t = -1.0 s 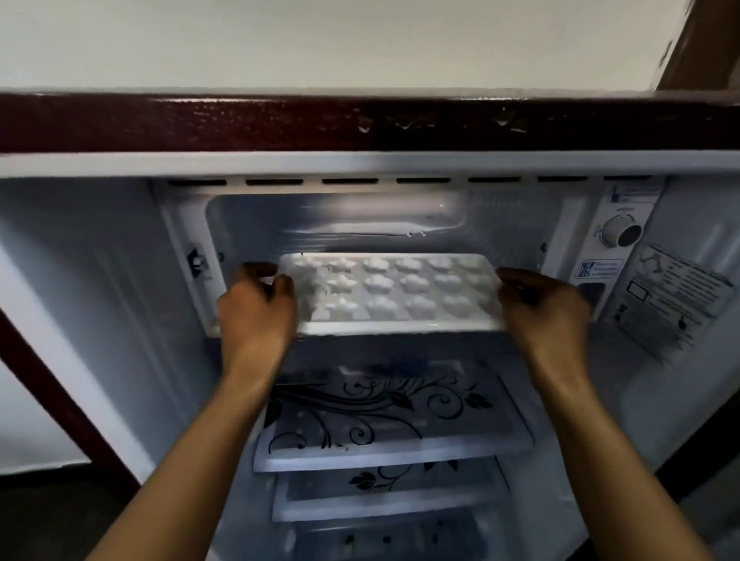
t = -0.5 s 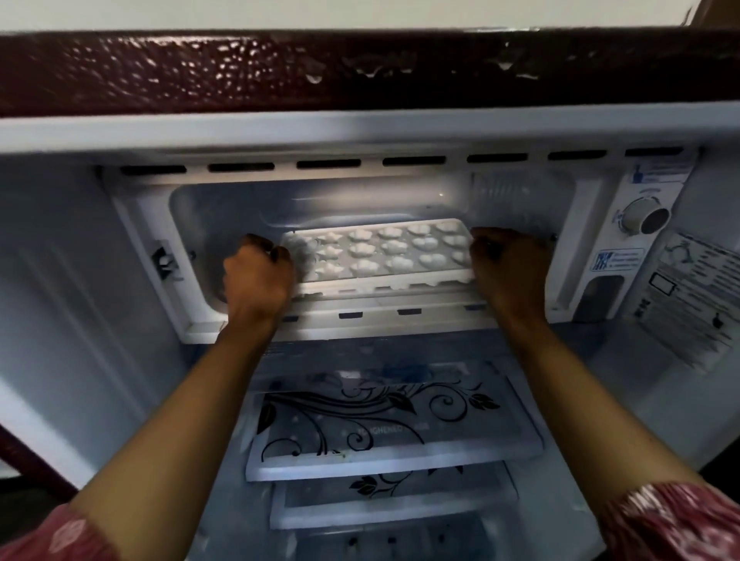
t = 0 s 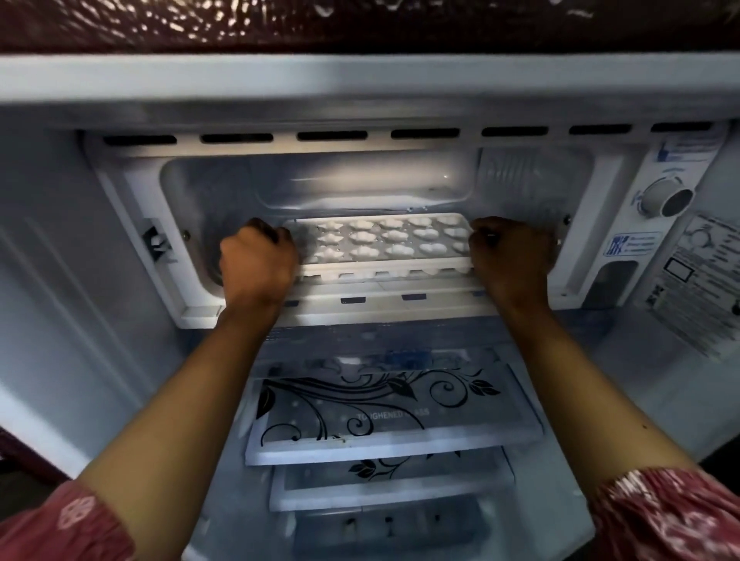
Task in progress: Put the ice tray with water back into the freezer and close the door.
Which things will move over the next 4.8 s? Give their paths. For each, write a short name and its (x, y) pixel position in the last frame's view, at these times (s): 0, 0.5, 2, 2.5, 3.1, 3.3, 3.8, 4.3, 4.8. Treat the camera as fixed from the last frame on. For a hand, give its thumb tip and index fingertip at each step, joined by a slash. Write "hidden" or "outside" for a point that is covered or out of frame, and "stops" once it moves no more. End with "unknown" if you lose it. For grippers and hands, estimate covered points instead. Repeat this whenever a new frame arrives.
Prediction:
left hand: (273, 224)/(268, 235) (301, 252)/(256, 221) unknown
right hand: (487, 227)/(475, 215) (456, 260)/(461, 225) unknown

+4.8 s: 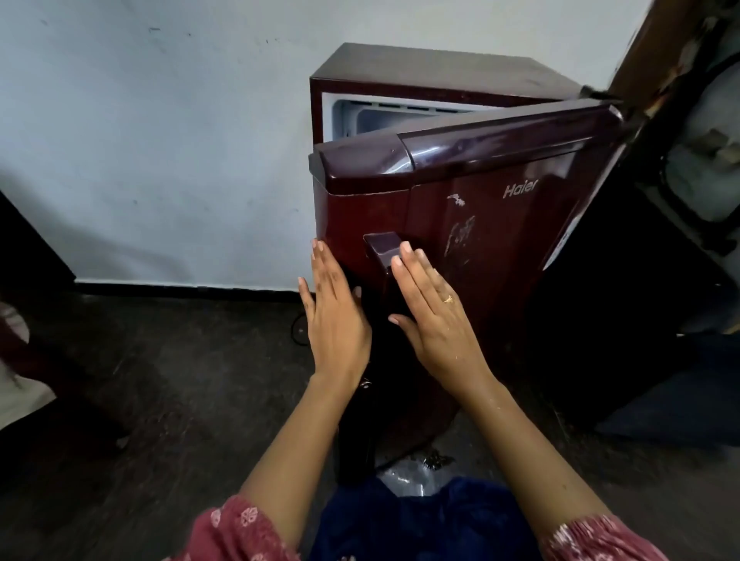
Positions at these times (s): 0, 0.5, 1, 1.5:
maroon refrigerator door: (457, 260) (438, 231) (438, 216) (437, 221)
left hand: (354, 286)/(314, 247) (345, 235)/(313, 205) (339, 208)/(311, 171) (335, 210)/(307, 169)
right hand: (395, 312)/(399, 255) (372, 251)/(390, 190) (382, 227)/(380, 177) (389, 225)/(382, 181)

